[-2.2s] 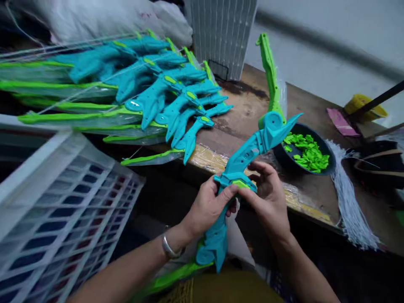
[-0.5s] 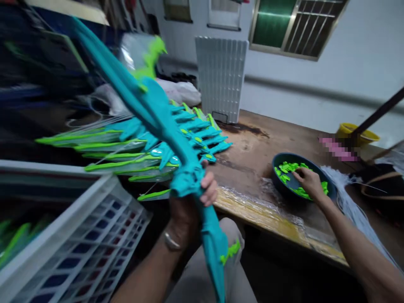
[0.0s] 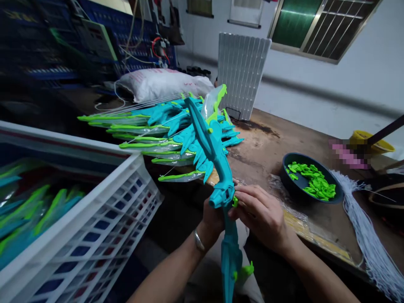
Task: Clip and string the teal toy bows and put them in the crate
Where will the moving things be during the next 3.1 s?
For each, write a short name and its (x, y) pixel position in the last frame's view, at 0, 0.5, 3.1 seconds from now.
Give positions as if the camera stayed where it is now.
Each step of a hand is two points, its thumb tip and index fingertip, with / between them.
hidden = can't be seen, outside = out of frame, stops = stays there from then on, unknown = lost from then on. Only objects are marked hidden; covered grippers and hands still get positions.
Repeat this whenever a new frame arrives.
teal toy bow: (221, 178) (224, 193) (238, 230)
green plastic clip: (235, 202) (228, 197) hidden
right hand: (233, 208)/(230, 199) (234, 200)/(223, 192) (340, 216)/(347, 220)

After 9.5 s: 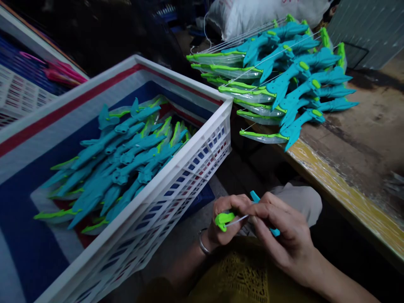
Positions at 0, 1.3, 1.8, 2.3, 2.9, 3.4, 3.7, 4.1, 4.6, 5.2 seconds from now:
teal toy bow: (258, 206) (306, 243) (274, 249) (285, 241) (289, 235) (289, 234) (289, 232) (290, 230) (286, 231) (287, 232)
white bowstring: (239, 221) (319, 233) (319, 222) (327, 222) (333, 216) (328, 213) (325, 213) (327, 213) (322, 210) (320, 210)
left hand: (252, 213)/(246, 221) (241, 205)/(241, 183) (239, 194)/(245, 189) (249, 184)/(250, 190) (249, 179)/(250, 183) (251, 179)/(253, 188) (254, 180)/(254, 188) (252, 174)/(249, 188) stops
right hand: (256, 218)/(245, 220) (245, 203)/(237, 194) (256, 190)/(248, 195) (259, 179)/(257, 184) (278, 163)/(276, 173) (258, 179)/(262, 188) (254, 175)/(260, 183) (260, 178)/(261, 185) (264, 175)/(263, 182) (262, 179)/(258, 180)

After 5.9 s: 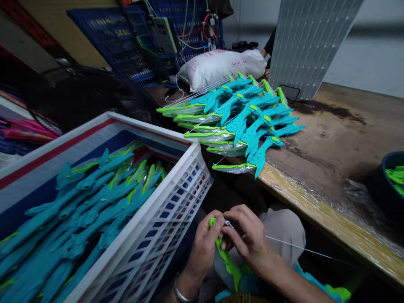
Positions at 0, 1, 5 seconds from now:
teal toy bow: (265, 282) (272, 286) (220, 87)
left hand: (222, 215)/(221, 230) (223, 214)/(221, 230) (351, 189)/(347, 169)
right hand: (226, 226)/(223, 219) (245, 228)/(244, 227) (382, 189)/(386, 185)

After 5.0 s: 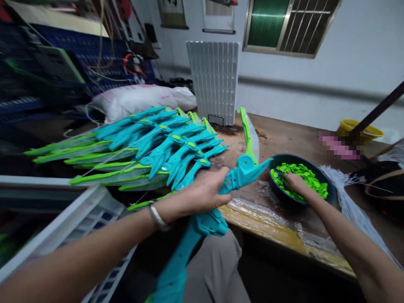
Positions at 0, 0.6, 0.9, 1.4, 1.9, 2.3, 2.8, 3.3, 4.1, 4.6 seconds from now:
teal toy bow: (205, 210) (205, 220) (205, 216) (200, 224) (202, 238) (200, 237) (184, 218) (166, 194) (189, 240) (199, 255)
green plastic clip: hidden (253, 206) (213, 227) (205, 228) (208, 243) (203, 242) (184, 222) hidden hidden hidden
green plastic clip: hidden hidden hidden hidden hidden hidden hidden hidden (196, 262) (195, 279)
left hand: (226, 196)/(224, 180) (216, 213)/(217, 198) (209, 216)/(213, 198) (205, 227)/(209, 200) (207, 243)/(205, 211) (205, 242)/(202, 218) (188, 219)/(182, 216) (174, 183)/(186, 179) (196, 228)/(206, 240) (206, 232)/(207, 257)
right hand: (278, 182)/(280, 178) (255, 207)/(252, 202) (217, 228)/(214, 228) (211, 228)/(208, 229) (208, 243)/(209, 233) (204, 242)/(209, 236) (245, 198)/(244, 196) unknown

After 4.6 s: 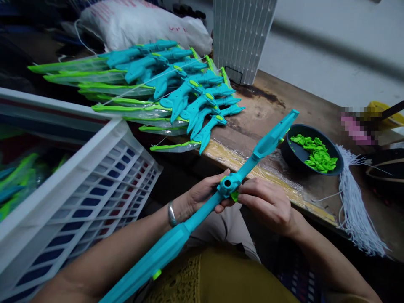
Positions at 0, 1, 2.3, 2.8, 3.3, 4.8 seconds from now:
teal toy bow: (229, 186) (229, 203) (230, 220) (227, 201) (218, 220) (225, 218)
green plastic clip: hidden (225, 195) (228, 215) (224, 200) (220, 230) (222, 221)
green plastic clip: (235, 195) (236, 215) hidden hidden hidden hidden
right hand: (247, 203)/(232, 202) (237, 218)/(235, 213) (227, 235)/(232, 226) (241, 220)/(241, 201) (335, 180)/(339, 183) (252, 214)/(250, 214)

